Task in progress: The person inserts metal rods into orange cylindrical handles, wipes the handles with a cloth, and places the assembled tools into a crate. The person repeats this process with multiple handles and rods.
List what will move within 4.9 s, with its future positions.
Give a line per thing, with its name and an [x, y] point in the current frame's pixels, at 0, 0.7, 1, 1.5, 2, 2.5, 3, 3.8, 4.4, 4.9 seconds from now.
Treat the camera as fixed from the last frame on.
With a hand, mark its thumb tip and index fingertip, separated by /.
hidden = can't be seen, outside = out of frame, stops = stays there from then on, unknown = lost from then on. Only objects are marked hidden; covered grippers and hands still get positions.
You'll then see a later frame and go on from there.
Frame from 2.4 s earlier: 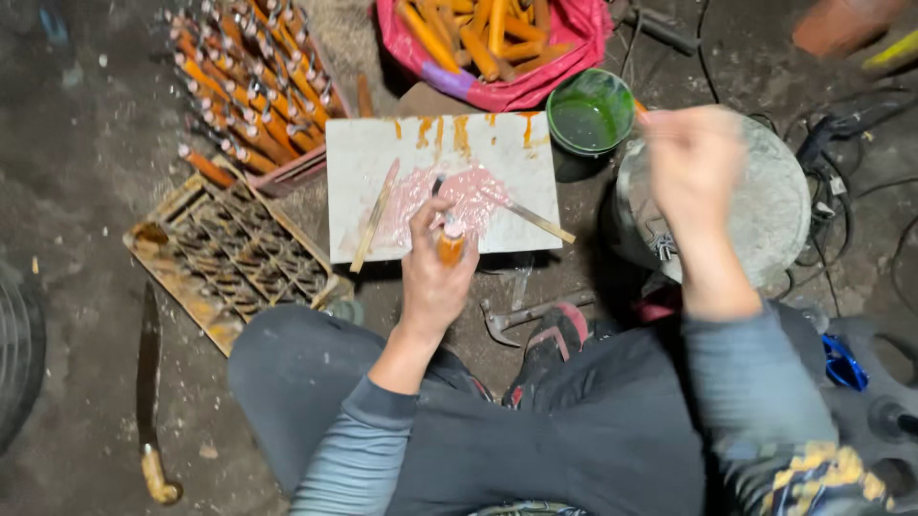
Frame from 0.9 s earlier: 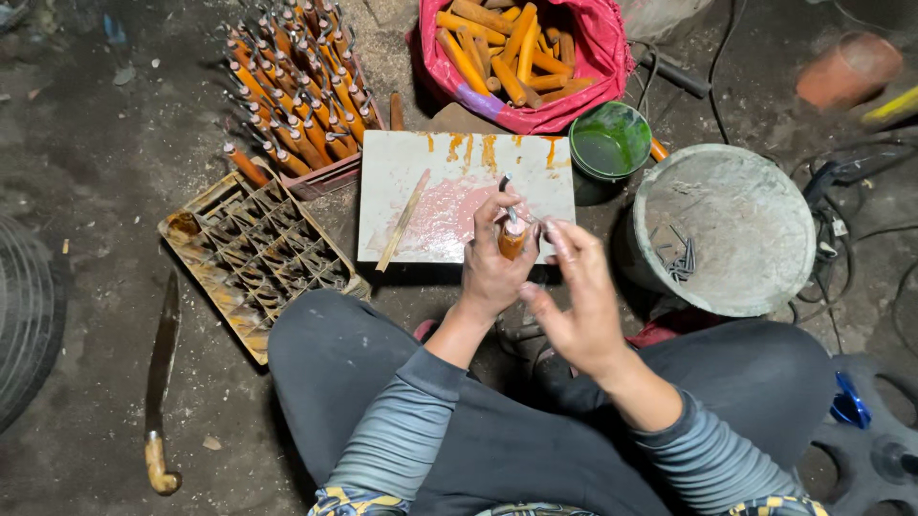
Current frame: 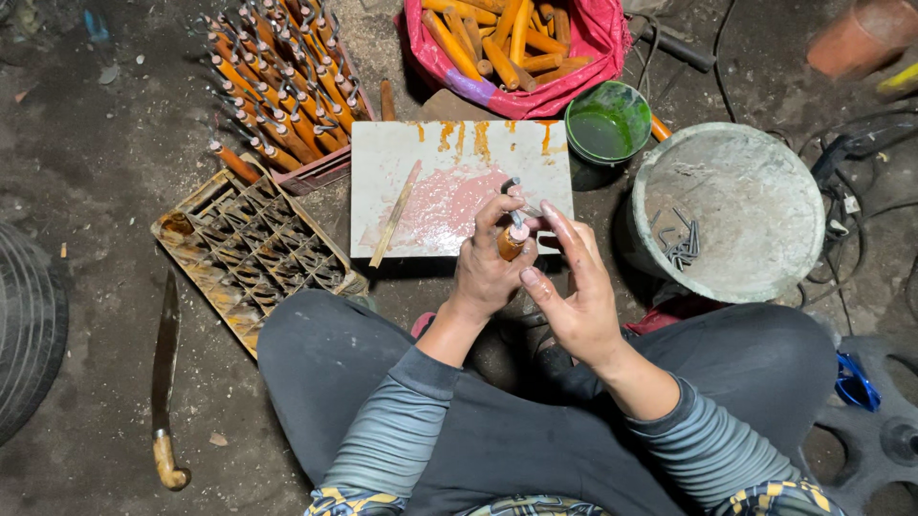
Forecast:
orange-handled tool with bent metal rod: [512, 239] [523, 238] [520, 244] [518, 240] [520, 241] [518, 238] [484, 199] [727, 234] [756, 308] [763, 309]
dark stained glove used as a cloth: hidden hidden hidden hidden hidden hidden [632, 366] [668, 344] [778, 337] [783, 358]
left hand: [530, 247]/[510, 201] [537, 246]/[520, 198] [545, 253]/[522, 201] [538, 250]/[522, 198] [542, 255]/[526, 198] [539, 244]/[522, 197] [524, 191]/[487, 154] [749, 234]/[774, 186] [777, 302]/[786, 262] [771, 311]/[789, 265]
right hand: [524, 275]/[545, 211] [513, 274]/[512, 242] [524, 264]/[521, 235] [526, 268]/[543, 227] [517, 276]/[533, 230] [554, 251]/[607, 189] [704, 369]/[711, 367] [706, 339]/[693, 334] [825, 341]/[784, 300] [749, 333]/[791, 311]

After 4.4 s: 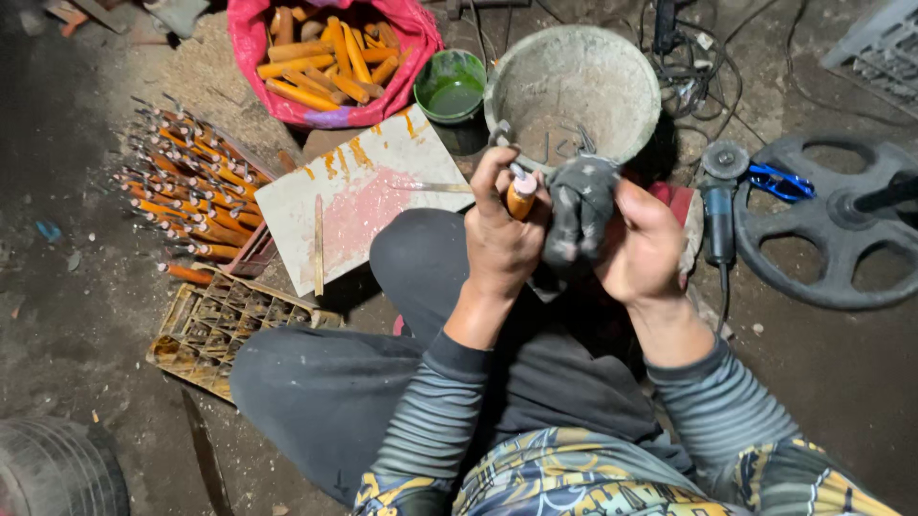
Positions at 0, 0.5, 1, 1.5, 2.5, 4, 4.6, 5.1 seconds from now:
orange-handled tool with bent metal rod: [521, 196] [540, 194] [540, 187] [541, 202] [482, 224] [290, 207] [323, 184] [368, 201]
dark stained glove used as a cloth: [579, 208] [557, 224] [549, 222] [557, 228] [600, 217] hidden hidden hidden
left hand: [543, 182]/[505, 151] [559, 190]/[522, 150] [562, 198]/[537, 157] [564, 202]/[528, 164] [510, 200]/[470, 158] [307, 184]/[269, 168] [347, 172]/[303, 150] [386, 192]/[348, 167]
right hand: [627, 189]/[586, 174] [547, 218]/[560, 183] [549, 202]/[562, 189] [559, 217]/[555, 201] [656, 181]/[644, 179] [488, 129]/[487, 126] [423, 141]/[421, 123] [379, 227]/[369, 183]

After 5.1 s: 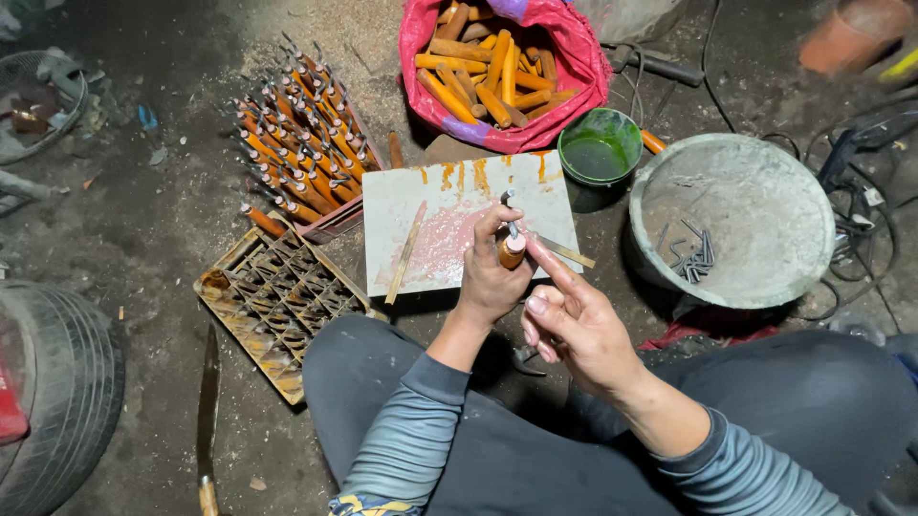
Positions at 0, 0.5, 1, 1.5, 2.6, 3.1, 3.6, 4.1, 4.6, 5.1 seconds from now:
orange-handled tool with bent metal rod: [511, 251] [516, 256] [517, 260] [515, 257] [529, 226] [538, 212] [525, 216] [350, 202] [210, 222] [232, 226]
left hand: [530, 247]/[509, 212] [537, 255]/[515, 217] [539, 260]/[517, 220] [542, 255]/[516, 217] [488, 204]/[443, 184] [490, 214]/[468, 196] [500, 205]/[513, 206] [353, 195]/[331, 197] [212, 216]/[191, 213] [242, 227]/[217, 225]
right hand: [534, 303]/[529, 241] [533, 304]/[537, 241] [535, 291]/[542, 242] [520, 299]/[533, 235] [563, 230]/[523, 264] [565, 216]/[530, 247] [557, 221]/[519, 253] [489, 277]/[494, 265] [505, 305]/[513, 294] [499, 301]/[512, 293]

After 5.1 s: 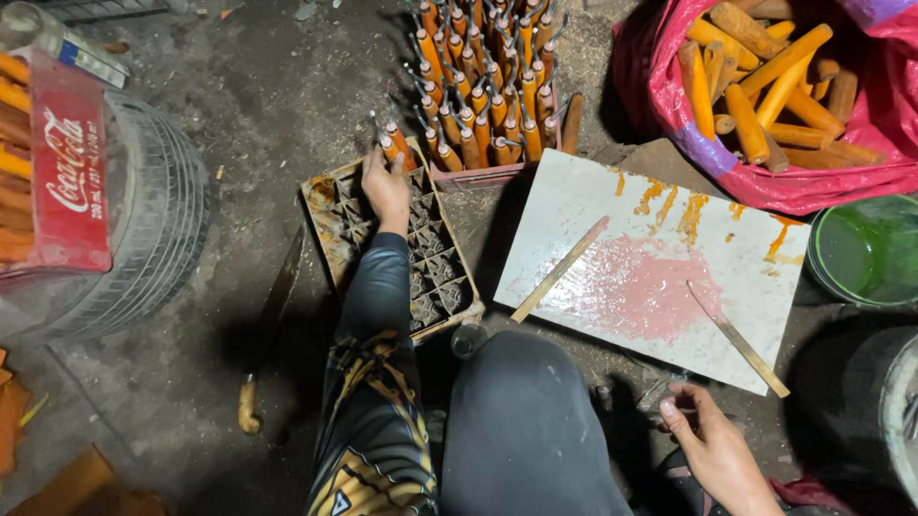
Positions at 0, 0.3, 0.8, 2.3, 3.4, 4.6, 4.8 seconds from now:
orange-handled tool with bent metal rod: [392, 152] [391, 161] [441, 171] stops
orange handle with metal ferrule: hidden hidden hidden hidden outside [592, 383] [626, 417]
left hand: [399, 153]/[377, 142] [403, 162]/[382, 153] [414, 145]/[384, 137] [786, 99]/[757, 96] outside [580, 406]/[573, 392] [635, 439]/[616, 410]
right hand: [663, 403]/[673, 390] [665, 410]/[672, 391] [801, 405]/[836, 434] [796, 419]/[816, 376] [789, 400]/[808, 369] [860, 370]/[857, 362] [811, 393]/[812, 381]

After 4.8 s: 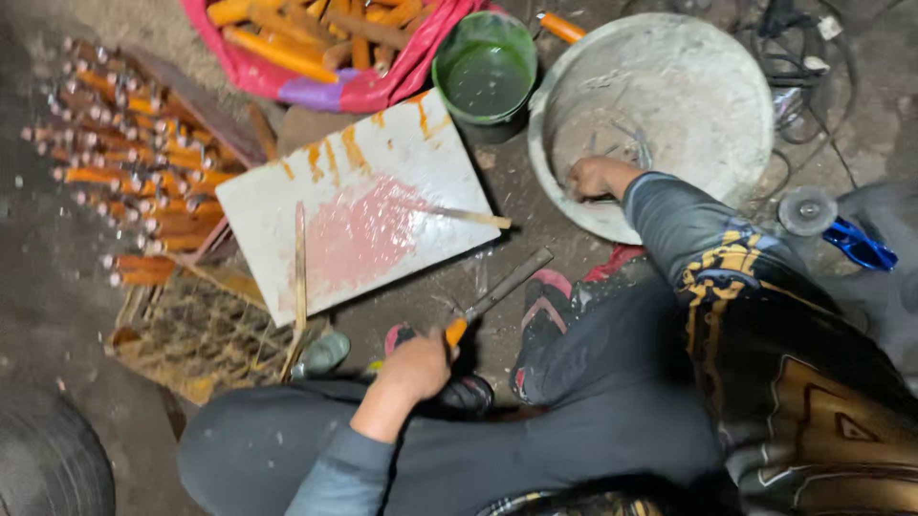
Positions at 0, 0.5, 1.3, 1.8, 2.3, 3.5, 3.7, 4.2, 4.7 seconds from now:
orange handle with metal ferrule: [439, 343] [455, 331] [437, 331] [442, 329] [443, 328] [443, 325] [442, 325] [442, 326] [422, 322]
bent metal rod: hidden hidden [410, 218] [407, 215] [414, 242] [415, 220] [404, 229] [400, 227] [415, 219]
left hand: [451, 354]/[434, 341] [468, 341]/[451, 326] [445, 340]/[439, 333] [449, 339]/[443, 330] [451, 335]/[442, 324] [451, 336]/[443, 321] [450, 336]/[441, 320] [450, 337]/[441, 321] [434, 329]/[423, 319]
right hand: [573, 196]/[572, 185] [529, 124]/[537, 119] [434, 224]/[441, 219] [424, 225]/[439, 221] [425, 241]/[437, 238] [434, 233]/[446, 232] [419, 229]/[426, 237] [418, 223]/[426, 233] [437, 223]/[444, 227]

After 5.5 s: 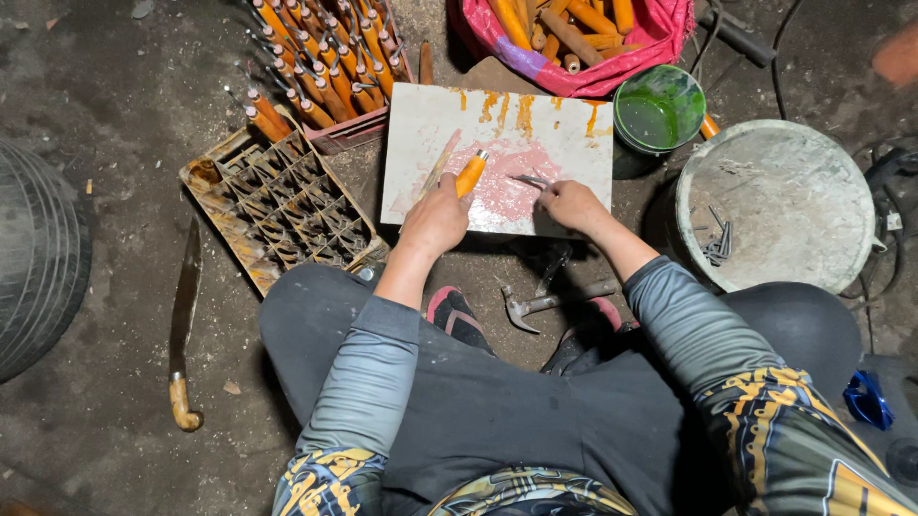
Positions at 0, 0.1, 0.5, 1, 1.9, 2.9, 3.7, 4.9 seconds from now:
orange handle with metal ferrule: [462, 188] [463, 186] [463, 185] [459, 172] [503, 181] [525, 207] [473, 181] [488, 168]
bent metal rod: [534, 179] [528, 182] [542, 186] [546, 162] [590, 152] [588, 197] [586, 152] [553, 153]
left hand: [470, 197]/[452, 185] [471, 197]/[453, 187] [471, 195]/[453, 180] [470, 177]/[446, 164] [515, 194]/[507, 164] [533, 221]/[532, 192] [490, 187]/[489, 162] [496, 177]/[488, 151]
right hand: [542, 197]/[549, 199] [539, 188]/[549, 193] [557, 192]/[563, 191] [554, 180]/[562, 189] [610, 171]/[606, 198] [590, 215]/[599, 209] [605, 167]/[595, 188] [572, 174]/[567, 193]

